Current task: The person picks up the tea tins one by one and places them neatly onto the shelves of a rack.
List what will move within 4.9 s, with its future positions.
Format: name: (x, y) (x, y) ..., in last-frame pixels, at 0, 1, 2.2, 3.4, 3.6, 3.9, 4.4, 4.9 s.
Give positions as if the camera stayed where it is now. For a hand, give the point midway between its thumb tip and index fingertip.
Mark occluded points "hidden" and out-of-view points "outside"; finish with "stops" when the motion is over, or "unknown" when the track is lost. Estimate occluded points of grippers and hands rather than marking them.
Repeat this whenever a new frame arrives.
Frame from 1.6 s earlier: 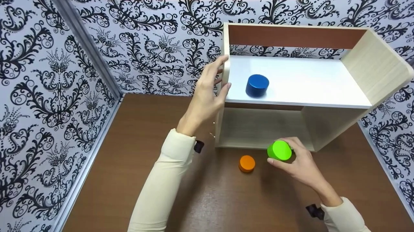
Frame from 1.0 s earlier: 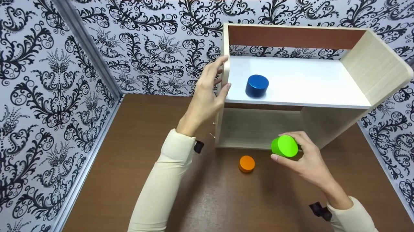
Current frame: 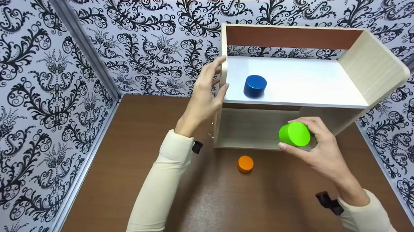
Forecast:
green tea tin: (295, 134) (307, 102) (303, 77) (290, 86) stops
right hand: (286, 137) (297, 105) (295, 83) (283, 90) stops

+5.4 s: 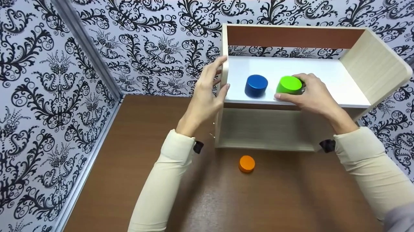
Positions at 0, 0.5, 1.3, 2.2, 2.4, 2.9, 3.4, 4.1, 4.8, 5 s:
right hand: (284, 89) (289, 88) (308, 88) (317, 108) (316, 113) (304, 127) (294, 140) (280, 153) (267, 162) (265, 162)

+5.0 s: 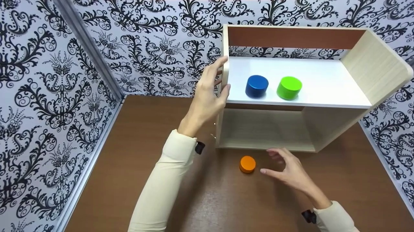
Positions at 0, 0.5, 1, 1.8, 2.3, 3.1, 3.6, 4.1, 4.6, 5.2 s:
orange tea tin: (247, 164) (247, 164) (247, 164) (247, 164) (247, 164) (247, 163) (248, 164) (252, 163) (256, 162) (261, 160)
right hand: (265, 163) (260, 164) (255, 165) (249, 166) (246, 166) (244, 166) (244, 168) (249, 166) (251, 164) (256, 164)

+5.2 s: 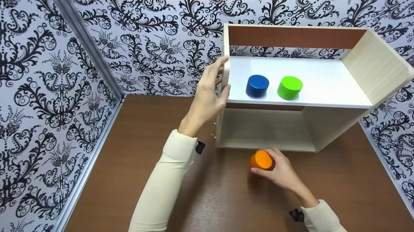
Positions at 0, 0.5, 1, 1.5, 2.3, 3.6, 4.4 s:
orange tea tin: (261, 160) (269, 159) (276, 154) (287, 145) (310, 126) (332, 85) (326, 86)
right hand: (256, 164) (262, 162) (268, 158) (278, 148) (300, 128) (323, 88) (318, 88)

